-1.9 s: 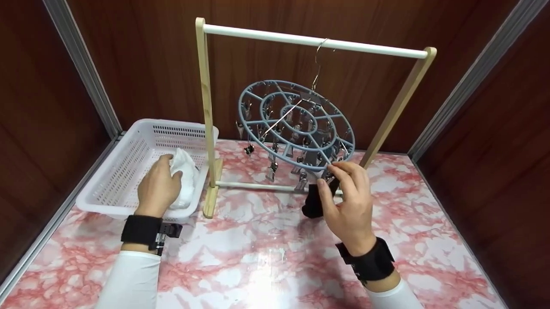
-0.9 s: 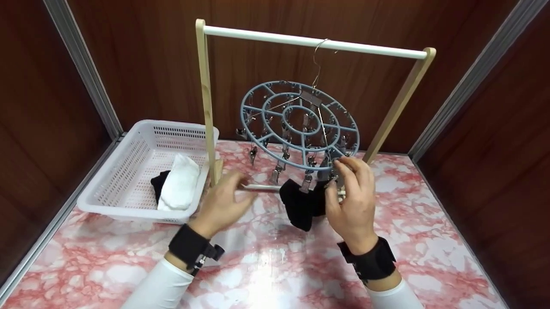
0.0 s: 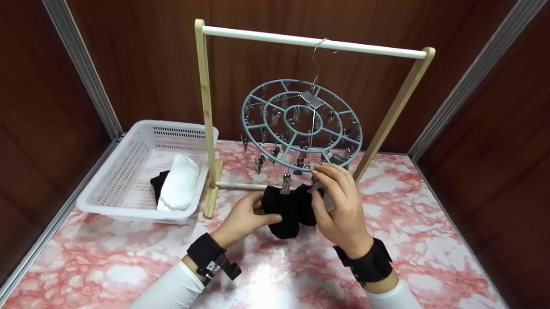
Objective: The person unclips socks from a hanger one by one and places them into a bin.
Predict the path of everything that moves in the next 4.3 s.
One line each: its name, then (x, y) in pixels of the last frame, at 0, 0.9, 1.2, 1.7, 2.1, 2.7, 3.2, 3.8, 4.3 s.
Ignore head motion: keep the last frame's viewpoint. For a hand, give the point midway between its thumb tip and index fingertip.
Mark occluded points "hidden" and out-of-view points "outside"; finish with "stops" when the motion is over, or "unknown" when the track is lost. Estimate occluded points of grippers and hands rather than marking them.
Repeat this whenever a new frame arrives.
black sock: (281, 211) (285, 222) (284, 219) (286, 220) (285, 221) (283, 224) (283, 224) (271, 213) (222, 179)
left hand: (283, 203) (296, 221) (294, 222) (293, 224) (294, 225) (293, 228) (293, 226) (280, 211) (230, 165)
right hand: (319, 178) (305, 184) (306, 181) (306, 184) (308, 183) (313, 180) (312, 178) (344, 163) (337, 164)

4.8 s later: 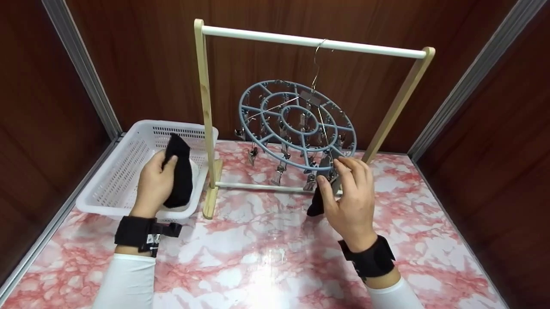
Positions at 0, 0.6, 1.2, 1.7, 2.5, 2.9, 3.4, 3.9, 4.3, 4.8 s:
black sock: (180, 172) (187, 180) (179, 180) stops
black sock: (315, 203) (315, 203) (315, 203) (315, 203) (280, 206) (282, 215) (284, 222) (285, 218) stops
left hand: (181, 151) (186, 162) (213, 160) (277, 195) (284, 202) (287, 212) (293, 221) (291, 218) (292, 220) (293, 224)
right hand: (332, 166) (327, 169) (331, 173) (349, 166) (334, 171) (320, 183) (304, 184) (308, 184) stops

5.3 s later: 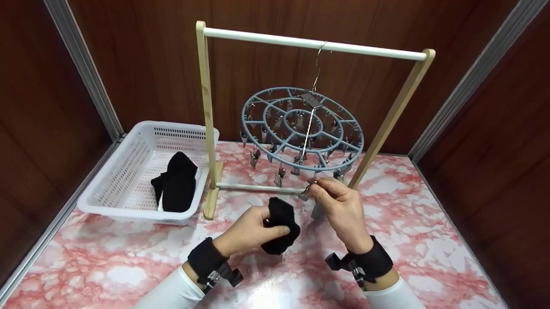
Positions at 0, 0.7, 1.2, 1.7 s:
black sock: (282, 224) (280, 223) (257, 202) (198, 169)
left hand: (293, 225) (290, 223) (269, 199) (205, 158)
right hand: (315, 180) (328, 176) (343, 164) (333, 168)

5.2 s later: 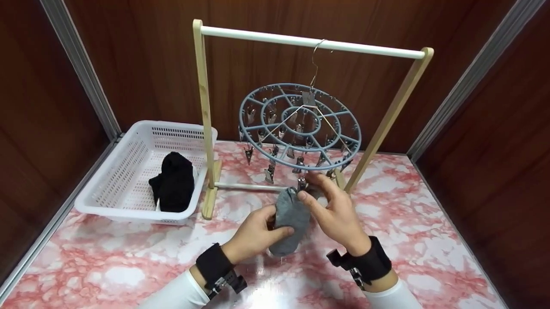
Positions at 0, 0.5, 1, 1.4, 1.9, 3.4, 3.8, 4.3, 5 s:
gray sock: (290, 221) (292, 220) (292, 220) (293, 221) (288, 230) (206, 170) (185, 173) (182, 177) (178, 180)
left hand: (297, 219) (296, 219) (293, 222) (293, 223) (291, 225) (209, 152) (182, 153) (169, 157) (243, 175)
right hand: (307, 180) (311, 179) (313, 183) (318, 180) (316, 180) (337, 163) (334, 165) (328, 169) (345, 168)

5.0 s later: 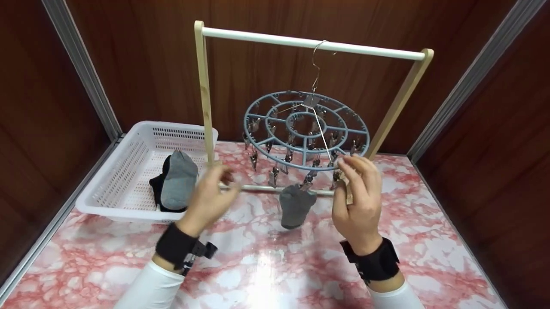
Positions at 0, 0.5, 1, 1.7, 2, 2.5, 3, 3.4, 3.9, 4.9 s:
gray sock: (296, 206) (283, 203) (279, 213) (285, 218) (289, 223) (294, 223) (295, 224) (293, 225) (291, 234) (262, 206)
left hand: (244, 175) (281, 202) (285, 205) (290, 212) (295, 216) (298, 219) (298, 226) (297, 230) (293, 232) (267, 198)
right hand: (345, 169) (336, 170) (324, 176) (318, 182) (307, 183) (308, 180) (310, 183) (314, 183) (315, 180) (347, 161)

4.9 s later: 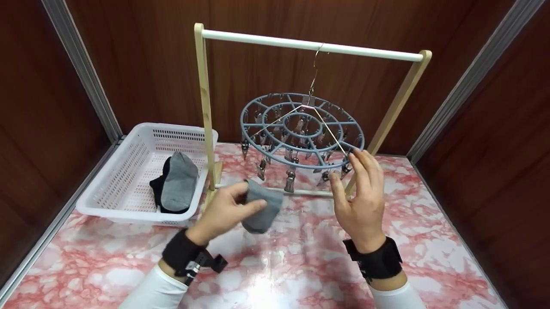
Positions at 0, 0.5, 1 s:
gray sock: (262, 207) (203, 171) (185, 176)
left hand: (267, 200) (209, 159) (179, 157)

